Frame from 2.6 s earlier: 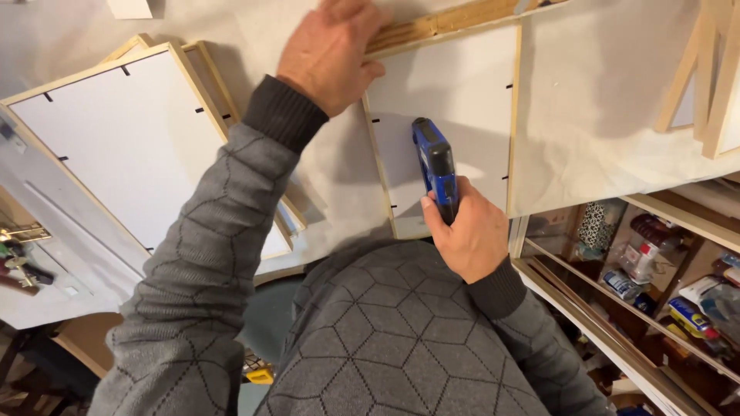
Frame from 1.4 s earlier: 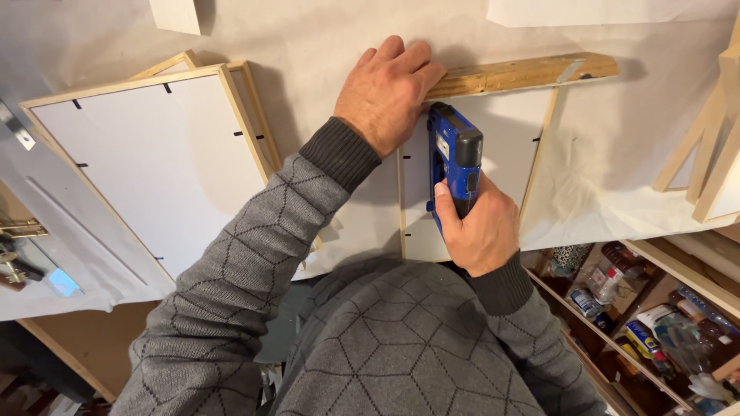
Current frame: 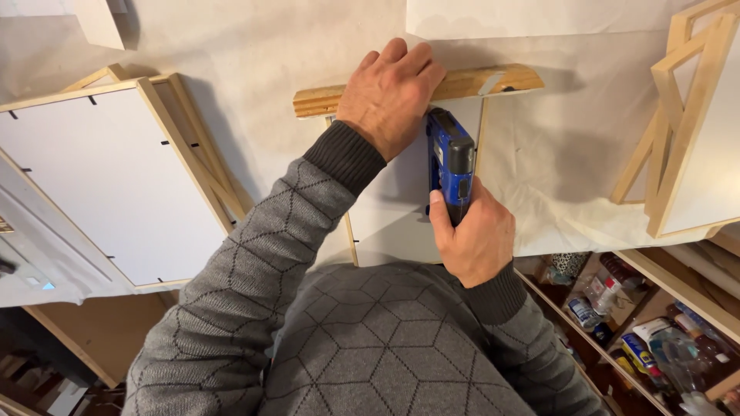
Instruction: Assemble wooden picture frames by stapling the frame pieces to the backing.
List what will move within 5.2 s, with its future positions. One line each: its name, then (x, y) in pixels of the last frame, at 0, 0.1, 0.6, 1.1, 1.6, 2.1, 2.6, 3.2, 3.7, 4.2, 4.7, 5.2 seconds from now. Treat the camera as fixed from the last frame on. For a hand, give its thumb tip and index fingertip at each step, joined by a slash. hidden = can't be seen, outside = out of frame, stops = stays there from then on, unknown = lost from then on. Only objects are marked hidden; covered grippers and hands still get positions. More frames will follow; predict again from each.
blue staple gun: (451, 165) (453, 165) (460, 160) (495, 180) (497, 201) (477, 202) (402, 198) (377, 170) (380, 172) (381, 179) (383, 179) (417, 187)
worn wooden strip: (419, 90) (419, 89) (423, 85) (383, 107) (274, 294) (345, 279) (345, 270) (334, 278) (331, 277) (331, 277) (338, 270) (335, 267)
left hand: (418, 92)/(430, 77) (419, 92)/(431, 78) (427, 91)/(435, 79) (398, 85)/(407, 60) (302, 261)/(276, 245) (372, 247)/(316, 238) (358, 243)/(332, 226) (352, 231)/(345, 221) (352, 231)/(344, 222) (353, 234)/(346, 222) (356, 227)/(349, 213) (395, 231)/(389, 218)
right hand: (433, 193)/(453, 192) (434, 192)/(454, 192) (439, 186)/(454, 182) (480, 208)/(482, 194) (484, 223)/(485, 207) (469, 228)/(469, 208) (406, 228)/(400, 193) (390, 186)/(367, 164) (391, 184)/(376, 164) (388, 188)/(373, 170) (394, 185)/(379, 171) (429, 192)/(411, 173)

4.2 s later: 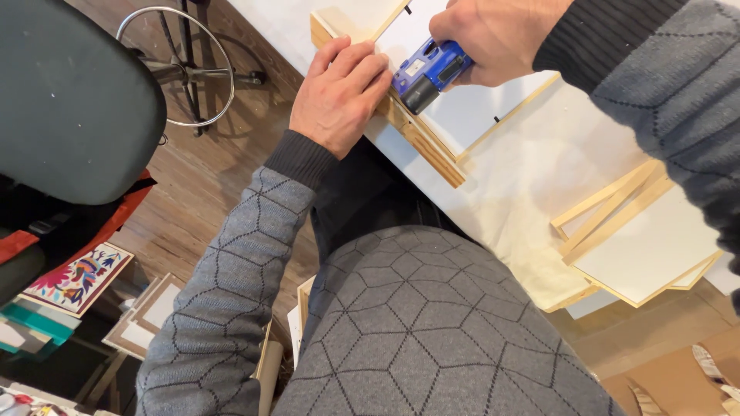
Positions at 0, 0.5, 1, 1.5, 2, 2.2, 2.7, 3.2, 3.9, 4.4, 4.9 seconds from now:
blue staple gun: (439, 67) (443, 69) (477, 106) (469, 113) (491, 111) (560, 149) (535, 224) (539, 211) stops
worn wooden strip: (387, 99) (389, 100) (384, 94) (383, 100) (397, 108) (419, 145) outside outside stops
wooden picture frame with white backing: (474, 46) (474, 46) (474, 46) (474, 46) (474, 46) (474, 46) (474, 46) (474, 46) outside outside outside
left hand: (377, 90)/(386, 69) (379, 88)/(390, 64) (414, 128)/(424, 110) (413, 131)/(420, 116) (409, 137)/(416, 122) (407, 143)/(420, 127) outside (403, 42)/outside outside outside outside
right hand: (449, 80)/(460, 46) (462, 82)/(466, 52) (499, 117)/(505, 83) (492, 122)/(500, 92) (507, 134)/(522, 105) (549, 175)/(567, 162) (552, 218)/(533, 219) (484, 142)/(520, 134) outside outside outside

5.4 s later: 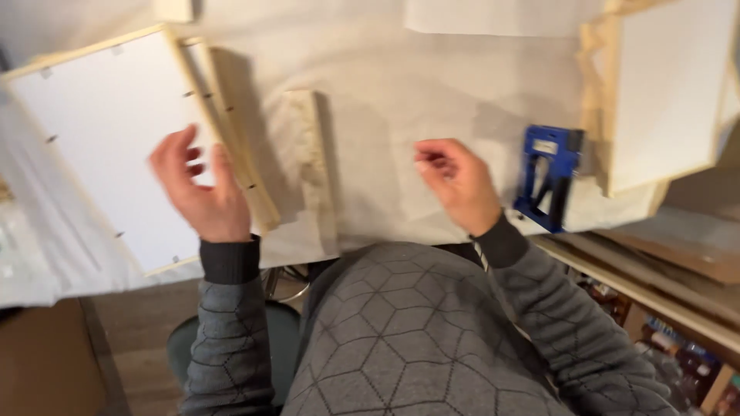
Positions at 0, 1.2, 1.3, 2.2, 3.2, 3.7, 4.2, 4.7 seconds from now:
blue staple gun: (548, 177) (548, 177) (548, 177) (548, 177) (549, 173) (489, 126) (374, 115) (371, 118)
worn wooden strip: (313, 171) (313, 171) (313, 171) (313, 171) (299, 132) (313, 130) (303, 121) (309, 115)
wooden picture frame with white backing: (673, 90) (651, 72) (691, 67) (411, 138) (388, 130) stops
left hand: (218, 152)/(196, 131) (603, 113)/(584, 106) (615, 106)/(595, 90) (360, 174)/(339, 152) (317, 169)/(283, 158) (337, 168)/(313, 145) (342, 135)/(304, 100) (344, 130)/(314, 94)
right hand: (422, 168)/(419, 148) (701, 80)/(700, 64) outside (452, 185)/(460, 151) (543, 153)/(552, 143) (481, 142)/(491, 136) (371, 136)/(400, 123) (371, 138)/(398, 124)

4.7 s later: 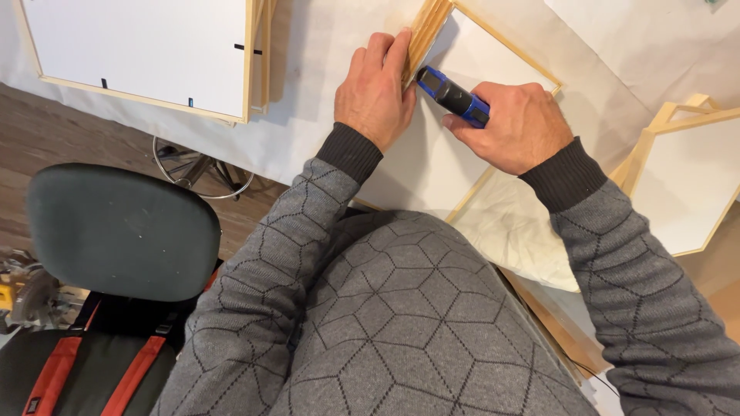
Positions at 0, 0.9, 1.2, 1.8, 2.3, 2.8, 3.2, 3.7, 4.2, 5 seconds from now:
blue staple gun: (458, 99) (465, 129) (427, 178) (421, 178) (422, 175) (546, 229) (546, 229) (539, 204) (602, 178) (603, 147)
worn wooden strip: (409, 64) (411, 79) (402, 106) (402, 108) (412, 90) (618, 175) (612, 177) (564, 152) (535, 152) (535, 163)
left hand: (409, 88)/(405, 27) (389, 137)/(385, 82) (382, 164)/(375, 117) (384, 162)/(378, 115) (384, 158)/(379, 114) (510, 228)/(528, 175) (457, 238)/(454, 221) (448, 182)/(447, 172) (480, 166)/(491, 140) (495, 137)/(516, 114)
right hand: (447, 123)/(480, 122) (455, 149)/(484, 151) (423, 197)/(446, 192) (419, 196)/(440, 189) (418, 192)/(442, 181) (690, 191)/(618, 111) (585, 172)/(604, 169) (533, 149)/(561, 158) (508, 138)/(540, 138) (515, 135)/(536, 136)

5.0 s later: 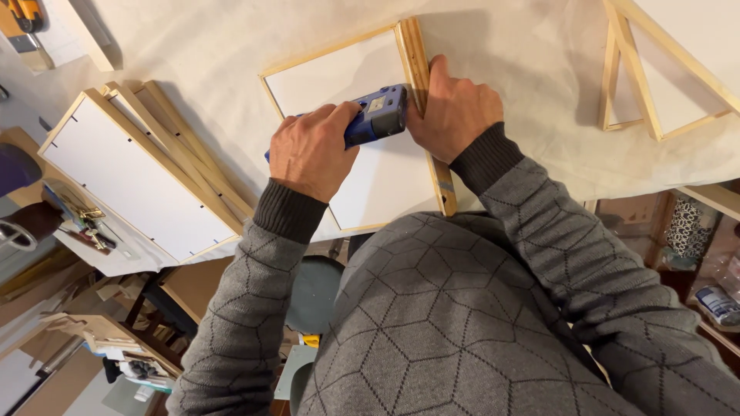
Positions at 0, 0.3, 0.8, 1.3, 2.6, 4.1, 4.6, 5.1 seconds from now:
blue staple gun: (361, 120) (364, 119) (366, 123) (368, 133) (401, 207) (272, 202) (311, 175) (251, 129)
worn wooden strip: (429, 117) (429, 119) (431, 119) (429, 101) (433, 115) hidden (298, 24) (344, 11)
left hand: (355, 143)/(355, 110) (346, 136)/(353, 112) (346, 137)/(349, 120) (340, 149)/(350, 122) (381, 209)/(381, 188) (365, 204)/(349, 170) (326, 157)/(318, 120) (294, 61)/(290, 22)
right hand: (412, 97)/(439, 73) (415, 102)/(438, 68) (415, 103)/(439, 70) (421, 127)/(448, 88) (431, 164)/(458, 143) unknown

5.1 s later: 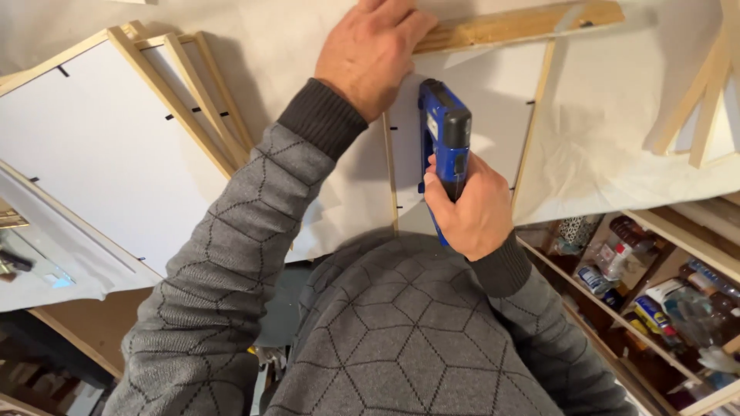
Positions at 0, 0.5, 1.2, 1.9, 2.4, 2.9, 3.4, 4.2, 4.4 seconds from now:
blue staple gun: (445, 150) (444, 139) (445, 131) (524, 127) (522, 114) (528, 111) (552, 135) (545, 150) (535, 150)
worn wooden strip: (497, 29) (487, 34) (489, 23) (473, 28) (484, 28) (487, 27) (483, 3) (362, 241) (391, 223)
left hand: (405, 61)/(426, 20) (414, 52)/(429, 27) (412, 47)/(426, 22) (477, 36)/(490, 14) (487, 32)/(503, 6) (494, 31)/(505, 6) (474, 10)/outside (373, 229)/(326, 215) (402, 211)/(347, 208)
right hand: (430, 175)/(436, 163) (428, 161)/(434, 149) (430, 156)/(439, 154) (511, 144)/(514, 133) (507, 138)/(513, 129) (513, 135)/(517, 128) (534, 151)/(536, 137) (538, 176)/(530, 159) (533, 174)/(524, 158)

